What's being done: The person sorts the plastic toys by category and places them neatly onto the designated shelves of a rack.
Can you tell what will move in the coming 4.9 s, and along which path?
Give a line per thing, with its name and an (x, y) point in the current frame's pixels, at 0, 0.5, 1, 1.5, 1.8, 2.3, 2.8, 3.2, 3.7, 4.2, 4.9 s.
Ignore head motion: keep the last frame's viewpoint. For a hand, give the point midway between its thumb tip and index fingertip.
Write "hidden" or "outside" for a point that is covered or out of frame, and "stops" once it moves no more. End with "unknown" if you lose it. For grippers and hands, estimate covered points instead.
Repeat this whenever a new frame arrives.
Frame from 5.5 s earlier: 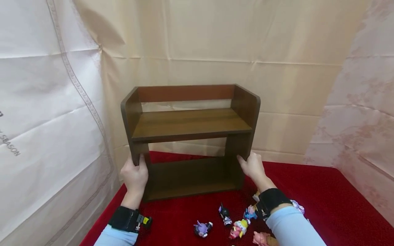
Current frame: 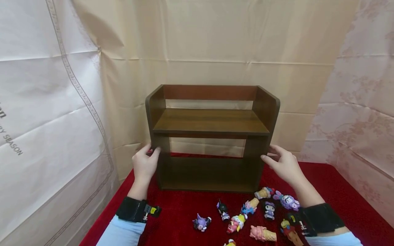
left hand: (157, 145) (155, 145) (155, 147) (159, 151) stops
right hand: (264, 151) (275, 157) (275, 172) (268, 179) (259, 187) (244, 203) (238, 215) (238, 219) (237, 222) (236, 224) (235, 225)

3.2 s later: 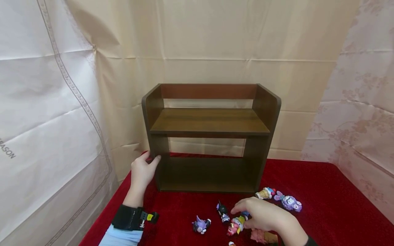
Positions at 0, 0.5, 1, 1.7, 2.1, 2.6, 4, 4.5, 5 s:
pink bear figurine in white and yellow outfit: (237, 226) (237, 226) (236, 227) (234, 226) (235, 226) (234, 227) (238, 195) (241, 187) (233, 185)
right hand: (238, 221) (237, 225) (236, 227) (235, 227) (235, 229) (235, 229) (236, 197) (238, 188) (230, 185)

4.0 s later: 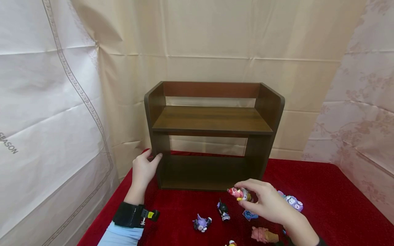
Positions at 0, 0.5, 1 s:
pink bear figurine in white and yellow outfit: (239, 194) (243, 186) (235, 184)
right hand: (238, 196) (239, 187) (232, 184)

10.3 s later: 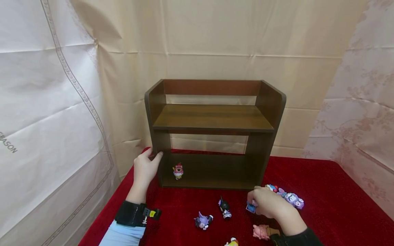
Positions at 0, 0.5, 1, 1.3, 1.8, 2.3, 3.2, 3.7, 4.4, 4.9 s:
blue Stitch ice cream cone toy: (251, 208) (251, 207) (251, 206) (252, 205) (254, 201) (256, 199) (260, 195) (260, 194) (259, 188) (259, 184)
right hand: (252, 209) (251, 211) (251, 211) (251, 210) (253, 205) (254, 201) (256, 199) (257, 198) (256, 191) (256, 186)

